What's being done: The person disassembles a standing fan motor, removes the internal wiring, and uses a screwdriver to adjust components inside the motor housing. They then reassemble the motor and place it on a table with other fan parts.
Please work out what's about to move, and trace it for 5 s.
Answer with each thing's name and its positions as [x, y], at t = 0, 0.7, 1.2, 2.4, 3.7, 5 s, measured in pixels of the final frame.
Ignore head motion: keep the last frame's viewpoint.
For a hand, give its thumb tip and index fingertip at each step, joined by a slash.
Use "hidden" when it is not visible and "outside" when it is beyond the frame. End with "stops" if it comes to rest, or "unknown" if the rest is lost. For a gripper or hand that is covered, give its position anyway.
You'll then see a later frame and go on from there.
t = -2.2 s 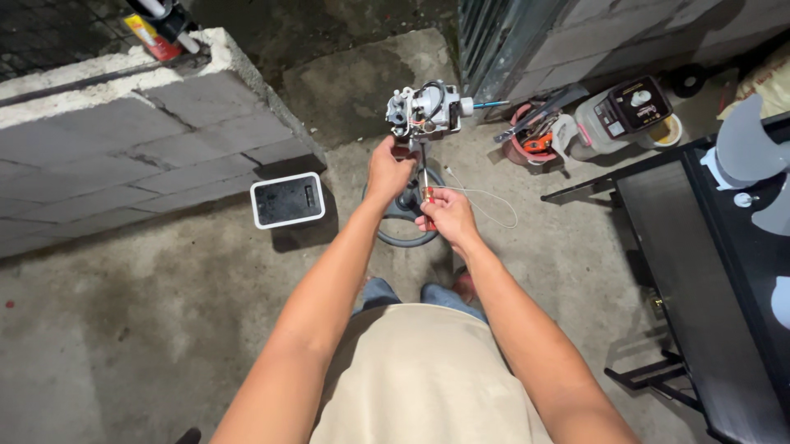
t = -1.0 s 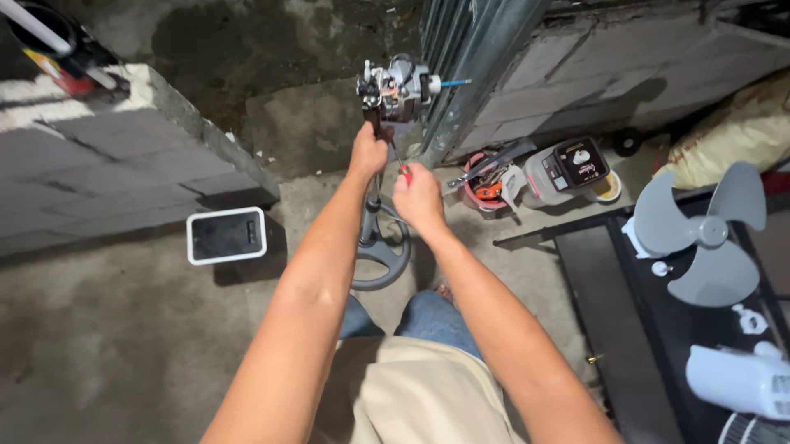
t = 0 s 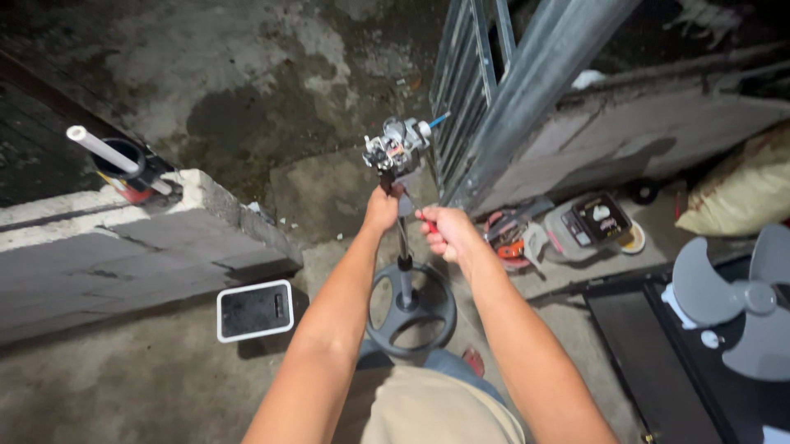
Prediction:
standing fan with exposed motor: [394, 152] [400, 155] [403, 161] [401, 170] stops
red-handled screwdriver: [422, 217] [424, 212] [420, 217] [419, 228] [432, 230] [435, 228]
left hand: [400, 187]/[397, 186] [405, 189]/[402, 190] [411, 187]/[404, 186] [411, 197]/[407, 194] [404, 201]/[396, 205] [406, 200]/[397, 204]
right hand: [426, 210]/[419, 215] [430, 214]/[431, 219] [423, 218]/[416, 220] [427, 228]/[415, 230] [444, 226]/[437, 243] [438, 234]/[446, 237]

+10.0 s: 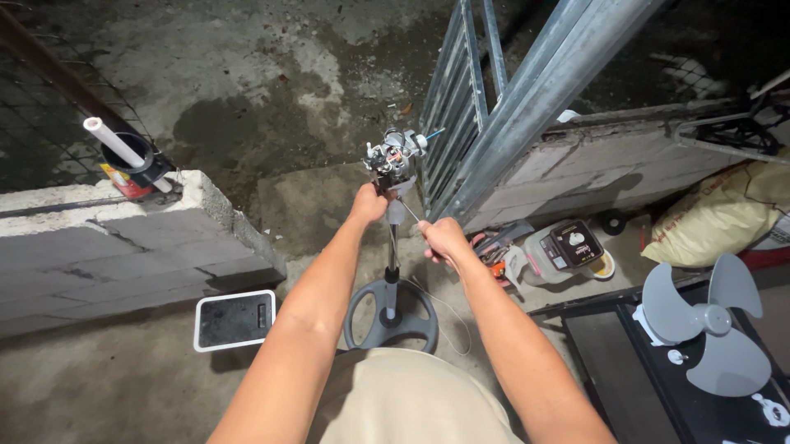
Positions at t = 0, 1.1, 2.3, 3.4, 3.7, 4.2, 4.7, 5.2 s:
standing fan with exposed motor: [394, 159] [396, 162] [392, 162] [386, 165] [376, 160] [360, 152] [365, 163] [374, 157]
red-handled screwdriver: [420, 223] [420, 229] [414, 233] [409, 229] [401, 224] [393, 208] [404, 217] [410, 218]
left hand: [395, 194]/[388, 193] [395, 195]/[387, 194] [392, 197]/[391, 200] [381, 184]/[384, 188] [371, 181]/[373, 183] [360, 175]/[359, 171] [355, 174]/[362, 171] [385, 201]/[377, 186]
right hand: [419, 222]/[424, 240] [417, 231]/[426, 247] [415, 231]/[415, 242] [408, 230]/[413, 241] [399, 225]/[404, 236] [398, 208]/[399, 225] [407, 217]/[407, 228] [409, 219]/[413, 227]

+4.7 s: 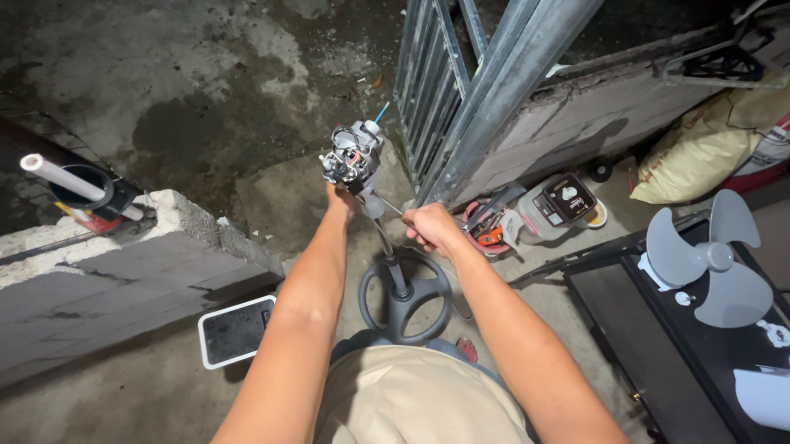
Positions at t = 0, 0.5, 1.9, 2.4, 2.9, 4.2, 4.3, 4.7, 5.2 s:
standing fan with exposed motor: [352, 158] [362, 155] [367, 165] [367, 165] [373, 171] [431, 228] [429, 231] [454, 249] [454, 249]
red-handled screwdriver: [402, 216] [409, 214] [418, 216] [418, 218] [426, 224] [447, 260] [448, 263] [477, 287] [530, 343]
left hand: [343, 171]/[350, 167] [380, 199]/[369, 184] [384, 204]/[370, 192] [384, 204]/[371, 189] [388, 208]/[377, 197] [402, 219]/[399, 220] [416, 244]/[401, 233] [404, 252]/[410, 254] [483, 295]/[506, 303]
right hand: [406, 215]/[407, 227] [408, 216]/[413, 224] [421, 227]/[432, 212] [423, 229]/[433, 215] [421, 231]/[438, 222] [452, 270]/[450, 267] [452, 274]/[451, 268] [469, 299]/[471, 293] [520, 347]/[523, 336]

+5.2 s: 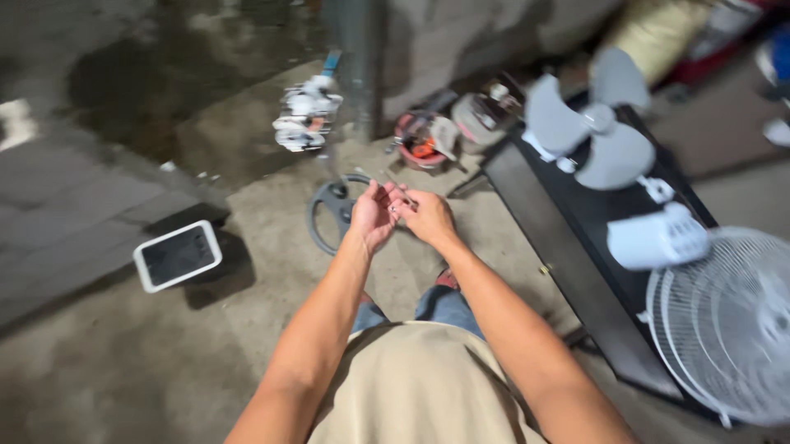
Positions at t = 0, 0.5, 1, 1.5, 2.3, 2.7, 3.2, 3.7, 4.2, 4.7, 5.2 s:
standing fan with exposed motor: [307, 118] [307, 118] [307, 118] [307, 118] [307, 118] [303, 102] [308, 91] [303, 88] [296, 82] [301, 85] [301, 91]
red-handled screwdriver: [406, 202] [524, 223] [593, 206] [593, 204] [425, 178] [367, 158] [364, 147] [362, 143] [354, 141] [359, 144] [363, 148]
left hand: [371, 179]/[395, 182] [505, 204]/[522, 215] [534, 236]/[540, 235] [523, 230]/[529, 231] [356, 187]/[353, 182] [333, 161]/[311, 136] [334, 137]/[330, 128] [332, 137]/[325, 127] [324, 129]/[312, 121] [327, 136]/[315, 124] [326, 138]/[317, 128]
right hand: [396, 207]/[400, 199] [523, 226]/[526, 225] [578, 212]/[579, 212] [580, 205]/[583, 208] [419, 184]/[418, 164] [371, 163]/[373, 159] [361, 150]/[363, 149] [361, 145]/[364, 146] [356, 143]/[357, 145] [360, 146]/[362, 151] [361, 142]/[361, 154]

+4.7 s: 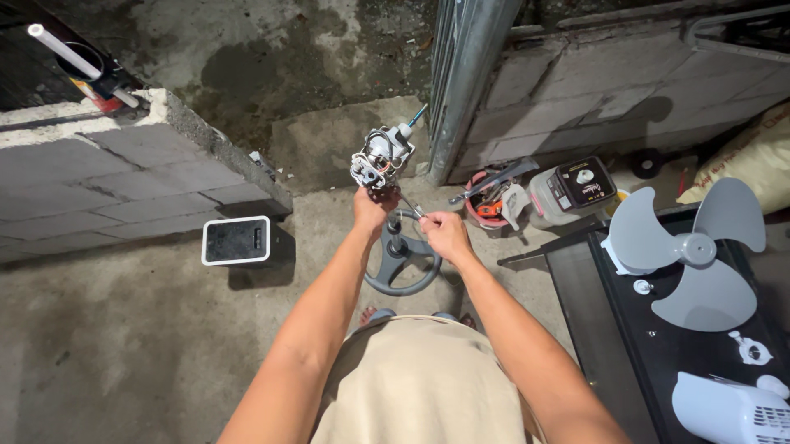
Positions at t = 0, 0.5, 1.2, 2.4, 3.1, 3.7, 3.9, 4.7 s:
left hand: [395, 196]/[387, 181] [394, 195]/[388, 183] [397, 197]/[392, 184] [393, 192]/[389, 183] [393, 196]/[394, 190] [394, 199]/[394, 197] stops
right hand: [423, 219]/[423, 223] [426, 214]/[421, 226] [427, 225]/[436, 219] [432, 228]/[431, 239] [425, 237]/[437, 229] [433, 231]/[437, 235] [428, 237]/[441, 227] [427, 237]/[443, 227]

